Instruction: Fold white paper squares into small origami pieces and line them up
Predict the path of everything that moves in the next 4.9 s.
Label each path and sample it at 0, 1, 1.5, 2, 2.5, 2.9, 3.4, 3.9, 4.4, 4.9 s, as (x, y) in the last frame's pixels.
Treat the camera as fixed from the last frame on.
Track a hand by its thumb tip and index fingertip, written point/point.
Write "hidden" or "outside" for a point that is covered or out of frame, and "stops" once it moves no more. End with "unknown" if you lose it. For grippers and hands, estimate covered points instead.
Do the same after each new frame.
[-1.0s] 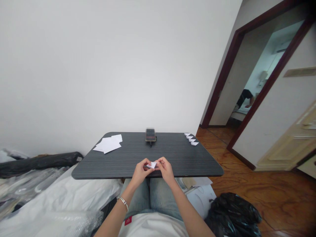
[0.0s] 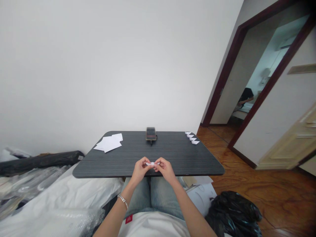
left hand: (154, 165)/(150, 165) (153, 165)/(152, 168) (153, 165)/(152, 167) (152, 163)/(150, 163) (154, 165)/(153, 164) (152, 163)/(152, 162) (154, 165)/(155, 163) (151, 162)/(150, 159) (151, 161)/(150, 155) (151, 164)/(150, 152)

